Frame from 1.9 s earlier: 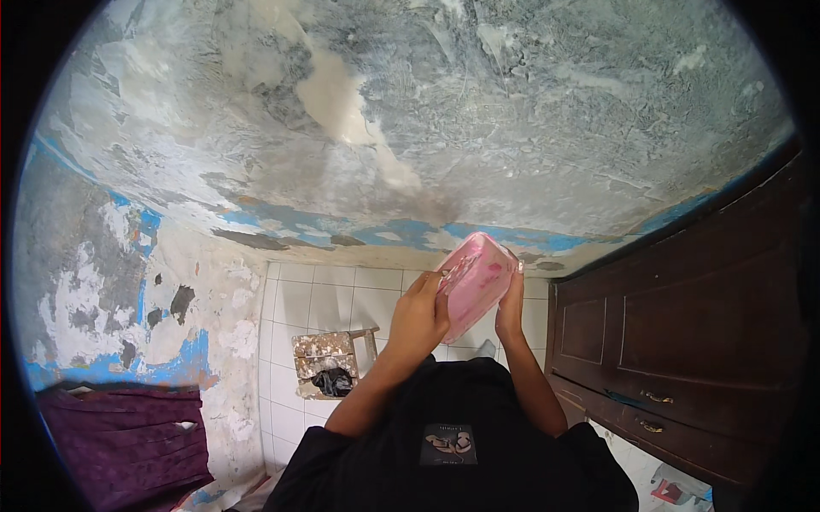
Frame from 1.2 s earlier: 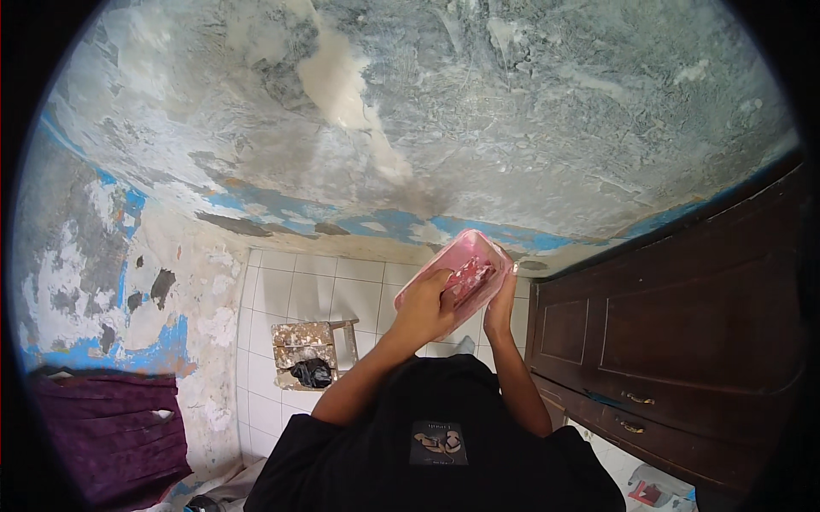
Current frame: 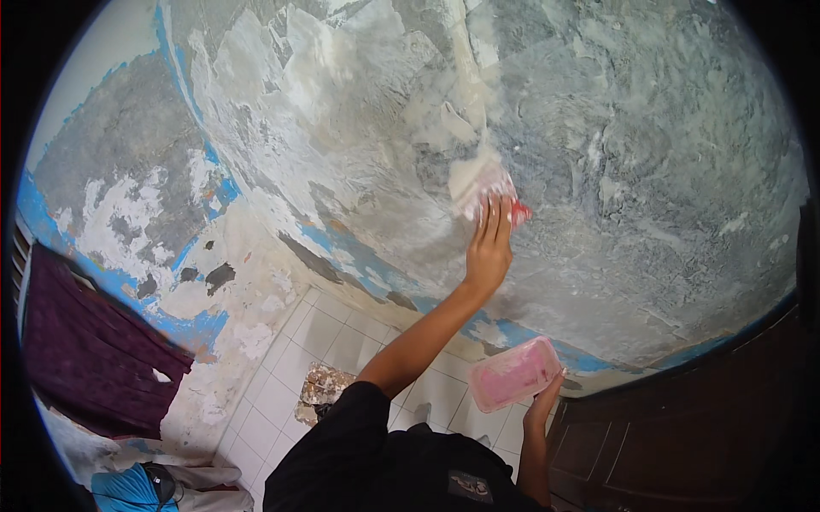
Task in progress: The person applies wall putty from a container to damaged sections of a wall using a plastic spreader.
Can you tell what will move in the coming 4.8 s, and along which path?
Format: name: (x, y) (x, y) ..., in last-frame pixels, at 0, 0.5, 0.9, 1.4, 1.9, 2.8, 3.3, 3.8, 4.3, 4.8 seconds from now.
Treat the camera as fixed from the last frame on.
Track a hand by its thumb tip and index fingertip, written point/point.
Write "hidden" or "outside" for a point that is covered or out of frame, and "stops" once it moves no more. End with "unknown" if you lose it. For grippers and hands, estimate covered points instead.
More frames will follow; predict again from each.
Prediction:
pink plastic putty container: (515, 375) (516, 377) (516, 379) (512, 376) (503, 374) (478, 378) (485, 376) (485, 377) (505, 379) (510, 380)
red plastic putty spreader: (493, 195) (503, 162) (413, 82) (383, 93) (431, 115) (437, 110) (440, 185) (434, 140) (479, 195) (470, 152)
left hand: (495, 230)/(500, 199) (495, 201)/(504, 166) (433, 124)/(429, 84) (410, 122)/(397, 84) (445, 144)/(445, 99) (443, 153)/(436, 111) (430, 212)/(435, 183) (438, 175)/(439, 143) (472, 229)/(478, 193) (477, 194)/(468, 151)

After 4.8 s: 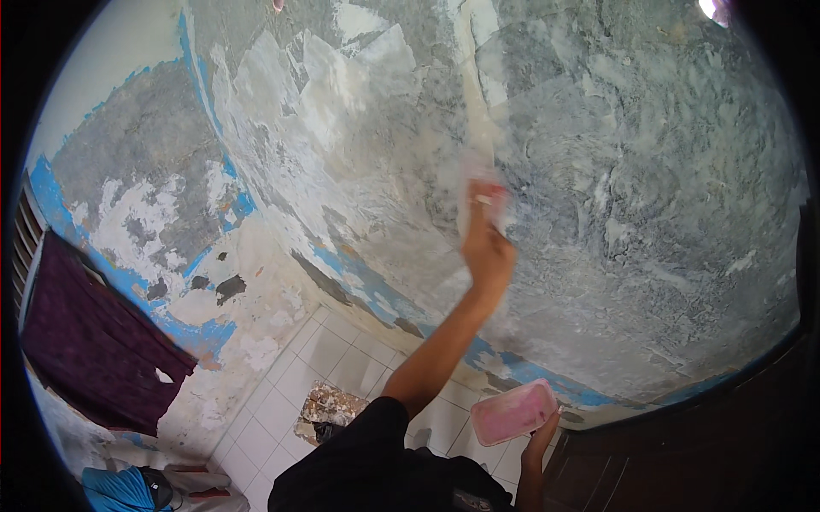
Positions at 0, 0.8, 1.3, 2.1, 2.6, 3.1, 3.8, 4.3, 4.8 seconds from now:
red plastic putty spreader: (484, 189) (449, 269) (506, 268) (415, 212) (506, 326) (497, 393) (522, 399) (523, 409) (519, 403)
left hand: (488, 232)/(482, 189) (446, 280)/(443, 253) (475, 287)/(492, 256) (438, 241)/(419, 213) (493, 342)/(501, 322) (492, 398)/(503, 387) (506, 406)/(514, 396) (507, 412)/(512, 405) (497, 407)/(504, 397)

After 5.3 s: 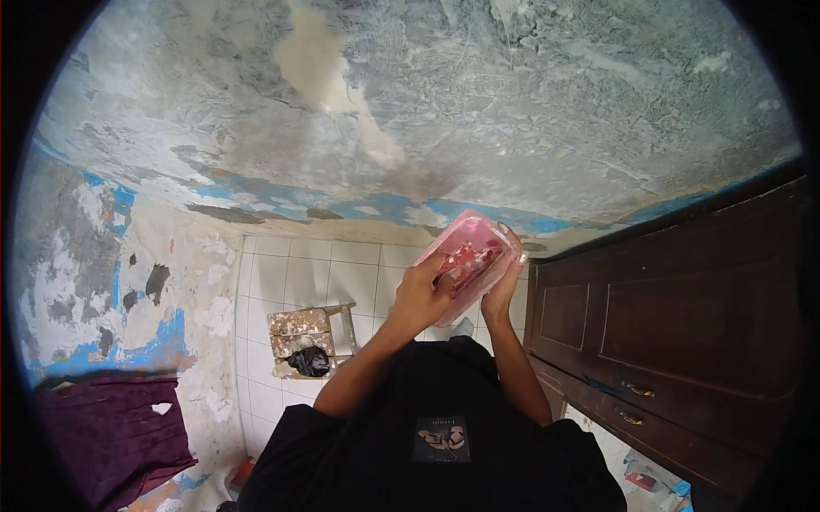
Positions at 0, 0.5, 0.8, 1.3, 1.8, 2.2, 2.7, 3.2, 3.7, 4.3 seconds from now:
pink plastic putty container: (465, 268) (479, 255) (469, 261) (475, 260) (462, 262) (473, 264) (470, 267) (478, 267) stops
red plastic putty spreader: (466, 266) (376, 220) (269, 128) (328, 113) (311, 84) (266, 65) (210, 82) (280, 118) (272, 152) (217, 128)
left hand: (452, 274)/(453, 262) (364, 231)/(370, 220) (281, 154)/(275, 140) (340, 141)/(322, 111) (327, 120)/(305, 89) (305, 100)/(281, 68) (246, 99)/(215, 82) (320, 142)/(290, 114) (300, 156)/(272, 142) (240, 125)/(211, 111)
right hand: (521, 252)/(500, 227) (536, 247)/(519, 228) (528, 253)/(509, 235) (529, 253)/(514, 239) (514, 248)/(500, 235) (525, 254)/(511, 242) (525, 255)/(511, 241) (531, 258)/(516, 244) stops

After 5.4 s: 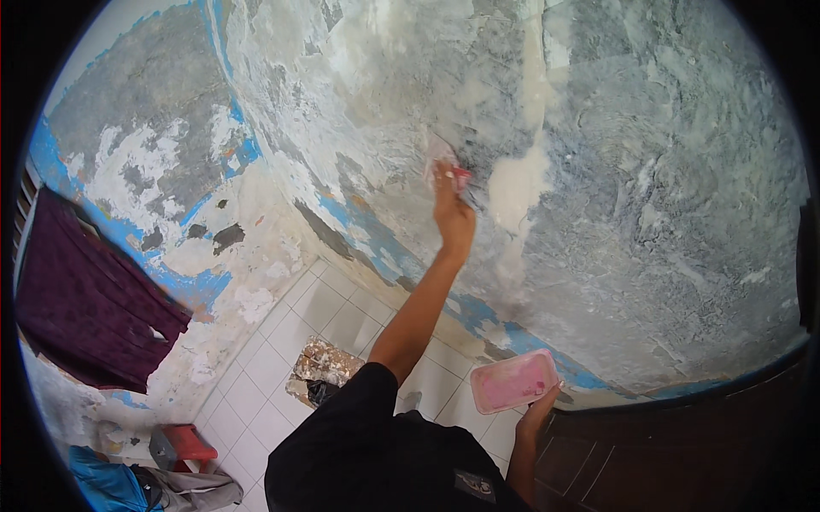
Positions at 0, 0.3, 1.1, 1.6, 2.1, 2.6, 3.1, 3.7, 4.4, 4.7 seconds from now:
pink plastic putty container: (514, 381) (514, 386) (523, 391) (525, 394) (534, 401) (531, 402) (538, 410) (516, 398) (524, 392) (521, 389)
red plastic putty spreader: (445, 163) (485, 245) (541, 213) (556, 259) (585, 243) (616, 175) (573, 338) (533, 379) (531, 373) (527, 384)
left hand: (459, 202)/(452, 170) (484, 259)/(484, 229) (534, 245)/(547, 207) (538, 281)/(555, 250) (568, 270)/(595, 251) (597, 224)/(628, 189) (549, 354)/(578, 339) (525, 385)/(530, 377) (517, 384)/(529, 370) (520, 390)/(535, 380)
right hand: (560, 385)/(548, 374) (560, 389)/(549, 379) (568, 398)/(556, 387) (570, 402)/(558, 390) (575, 413)/(563, 400) (570, 414)/(560, 403) (578, 423)/(569, 412) (560, 400)/(555, 387) (562, 395)/(558, 381) (563, 393)/(559, 379)

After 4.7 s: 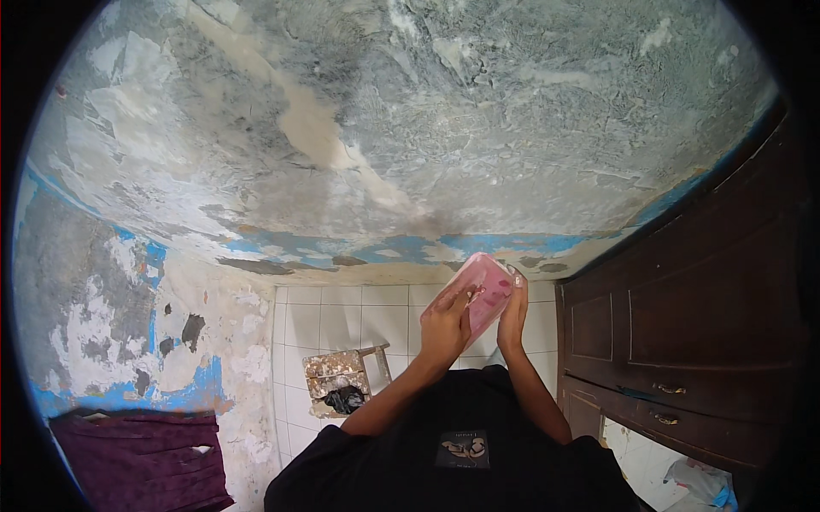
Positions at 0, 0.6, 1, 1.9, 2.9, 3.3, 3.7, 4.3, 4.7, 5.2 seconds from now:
pink plastic putty container: (474, 301) (475, 298) (475, 298) (485, 287) (488, 298) (494, 294) (504, 293) (546, 315) (555, 312) (547, 310)
red plastic putty spreader: (469, 296) (460, 283) (469, 280) (459, 282) (473, 295) (472, 292) (445, 244) (388, 175) (488, 160) (416, 158)
left hand: (466, 306)/(474, 287) (455, 297)/(461, 276) (463, 294)/(469, 280) (450, 297)/(461, 279) (462, 306)/(466, 289) (464, 296)/(467, 288) (429, 254)/(431, 240) (395, 195)/(384, 185) (501, 186)/(504, 158) (440, 190)/(423, 161)
right hand: (518, 280)/(508, 267) (515, 278)/(504, 264) (518, 278)/(504, 264) (531, 273)/(520, 255) (534, 283)/(526, 263) (545, 283)/(532, 264) (559, 290)/(550, 272) (592, 313)/(583, 299) (599, 309)/(591, 296) (591, 303)/(581, 291)

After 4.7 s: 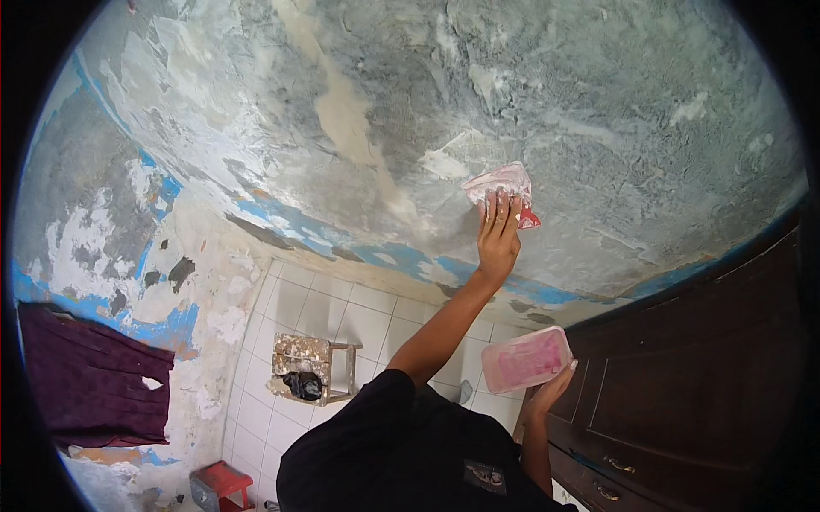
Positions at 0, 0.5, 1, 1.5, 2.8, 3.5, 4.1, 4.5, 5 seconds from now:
pink plastic putty container: (528, 360) (521, 356) (528, 359) (529, 363) (531, 361) (543, 372) (539, 371) (541, 369) (534, 376)
red plastic putty spreader: (502, 195) (434, 173) (443, 170) (409, 170) (511, 214) (488, 231) (500, 193) (523, 236) (495, 182)
left hand: (508, 223)/(517, 197) (448, 210)/(440, 177) (462, 215)/(465, 184) (434, 210)/(426, 176) (503, 245)/(509, 211) (490, 263)/(490, 230) (504, 234)/(516, 195) (513, 263)/(534, 232) (507, 221)/(498, 181)
right hand: (571, 368)/(568, 354) (565, 360)/(559, 347) (571, 364)/(566, 351) (573, 371)/(568, 358) (574, 367)/(569, 354) (583, 383)/(579, 372) (579, 383)/(578, 371) (583, 382)/(577, 368) (575, 388)/(576, 378)

